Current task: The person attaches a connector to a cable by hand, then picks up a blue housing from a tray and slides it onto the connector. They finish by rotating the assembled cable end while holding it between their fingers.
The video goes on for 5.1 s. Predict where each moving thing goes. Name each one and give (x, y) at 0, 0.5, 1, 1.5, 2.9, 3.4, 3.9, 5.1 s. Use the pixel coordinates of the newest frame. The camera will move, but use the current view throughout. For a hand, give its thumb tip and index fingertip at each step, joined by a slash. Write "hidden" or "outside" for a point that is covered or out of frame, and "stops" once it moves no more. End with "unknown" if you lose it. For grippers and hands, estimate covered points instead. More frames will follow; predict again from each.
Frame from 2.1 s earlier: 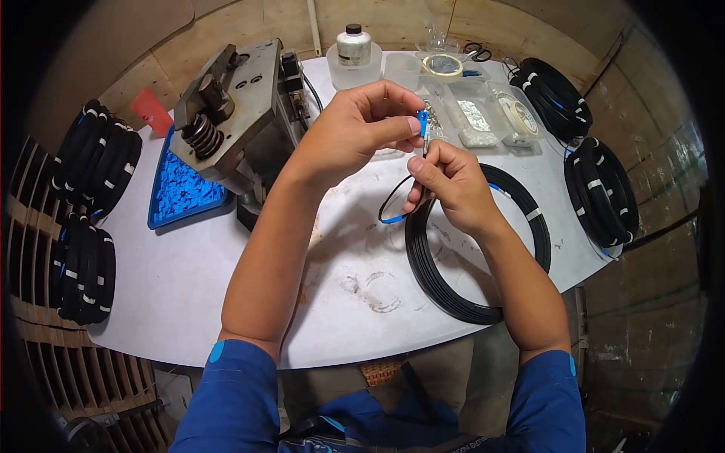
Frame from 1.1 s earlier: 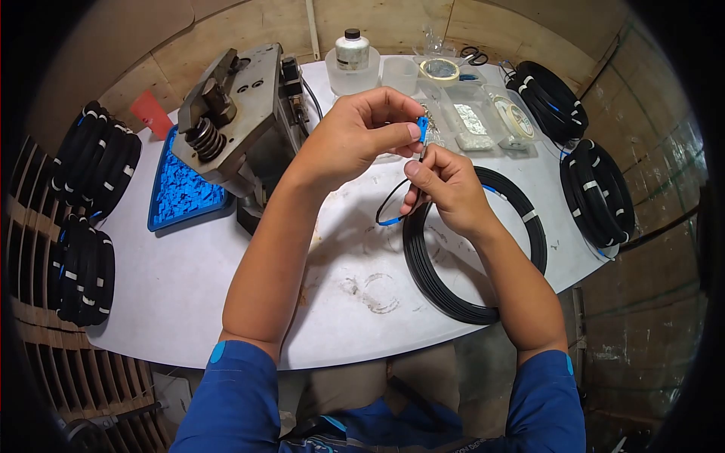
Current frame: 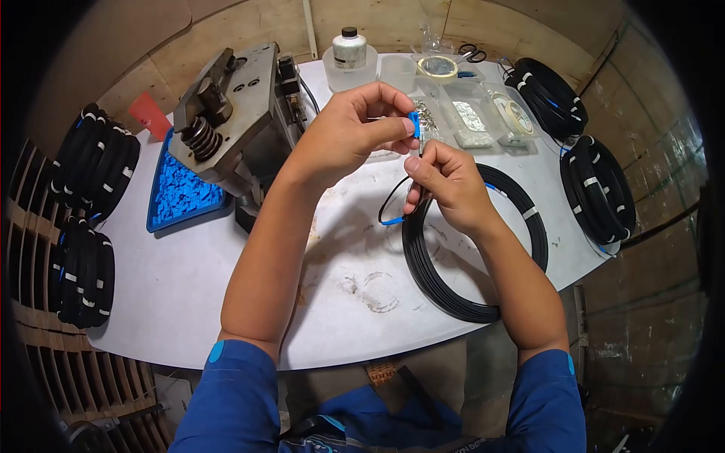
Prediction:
blue connector housing: (415, 123) (413, 120) (412, 121) (419, 128) (422, 130) (422, 129) hidden (401, 95)
left hand: (410, 126)/(413, 112) (413, 125)/(415, 114) (412, 130)/(413, 118) (414, 138)/(416, 124) stops
right hand: (409, 162)/(419, 178) (411, 156)/(412, 176) (409, 160)/(397, 166) (413, 159)/(422, 169) (415, 157)/(426, 169) unknown

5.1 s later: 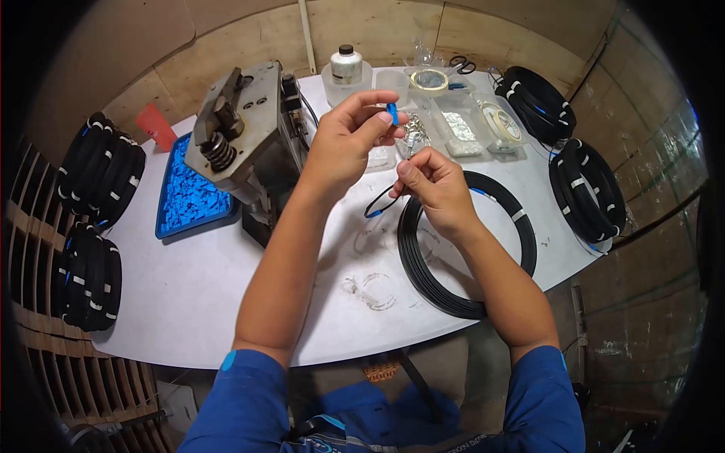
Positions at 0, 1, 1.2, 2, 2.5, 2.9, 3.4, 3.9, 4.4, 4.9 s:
blue connector housing: (392, 113) (373, 89) (369, 93) (348, 138) (341, 144) (343, 149) stops
coiled black cable with connector end: (500, 194) (506, 184) (500, 168) (487, 163) (482, 164) (480, 166) stops
left hand: (390, 115)/(395, 99) (363, 94)/(365, 84) (360, 97)/(358, 88) (339, 144)/(340, 131) (332, 151)/(333, 139) (332, 153)/(340, 147) (338, 156)/(349, 149) (337, 154)/(339, 147) (333, 153)/(333, 141) (332, 152)/(333, 140)
right hand: (402, 165)/(401, 172) (401, 115)/(401, 126) (394, 107)/(395, 116) (366, 168)/(365, 171) (361, 174)/(357, 177) (364, 176)/(361, 179) (363, 182)/(361, 183) stops

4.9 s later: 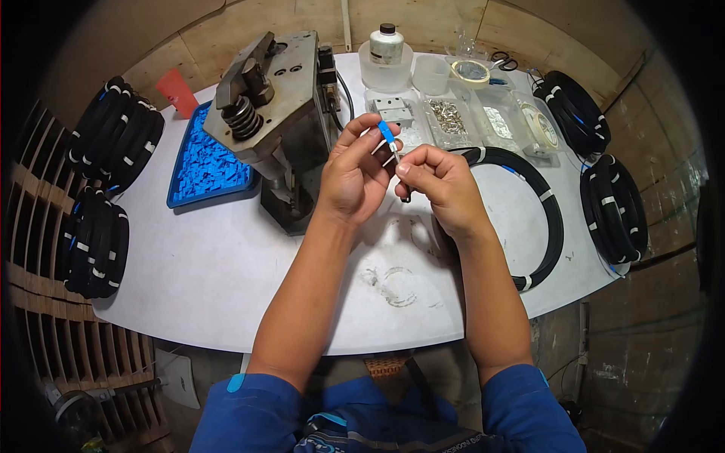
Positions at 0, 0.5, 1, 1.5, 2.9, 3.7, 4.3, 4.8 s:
blue connector housing: (385, 130) (398, 136) (362, 115) (386, 134) (386, 135) (390, 136) (394, 119) (394, 118)
left hand: (372, 131)/(374, 118) (400, 149)/(393, 124) (367, 130)/(353, 104) (373, 134)/(377, 115) (376, 130)/(400, 132) (372, 131)/(398, 138) (381, 128)/(404, 125) (383, 134)/(403, 130)
right hand: (401, 168)/(400, 173) (406, 155)/(402, 161) (389, 185)/(387, 173) (394, 163)/(409, 156) (397, 162)/(386, 171) stops

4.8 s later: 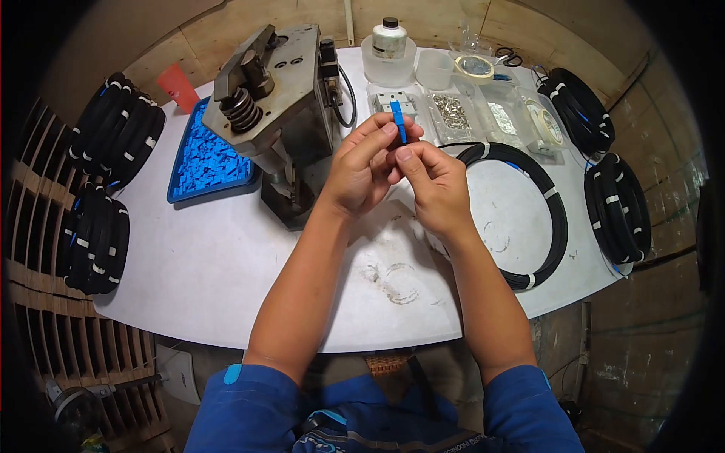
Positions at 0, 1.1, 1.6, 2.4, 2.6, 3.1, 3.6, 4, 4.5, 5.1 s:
blue connector housing: (397, 111) (412, 112) (408, 115) (405, 116) stops
left hand: (385, 127)/(406, 123) (405, 134)/(408, 125) (400, 132)/(404, 123) (401, 133)/(406, 119) (407, 133)/(407, 120) (403, 135)/(403, 120) (401, 137)/(406, 119) (405, 133)/(407, 119) stops

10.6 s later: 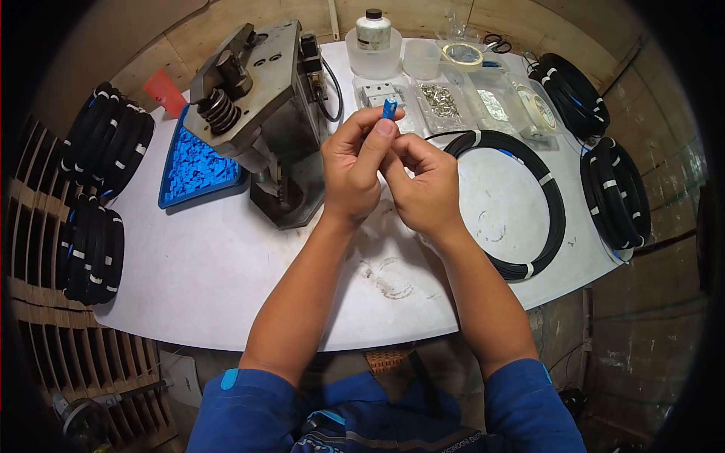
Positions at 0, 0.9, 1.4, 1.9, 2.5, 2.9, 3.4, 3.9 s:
blue connector housing: (389, 110) (370, 107) (375, 105) (371, 107) (370, 108) (369, 109) (372, 109) (385, 115)
left hand: (385, 125)/(396, 118) (360, 117)/(391, 120) (364, 123)/(392, 120) (362, 126)/(391, 120) (362, 127)/(392, 118) (362, 129)/(391, 122) (366, 131)/(395, 128) (385, 132)/(396, 130)

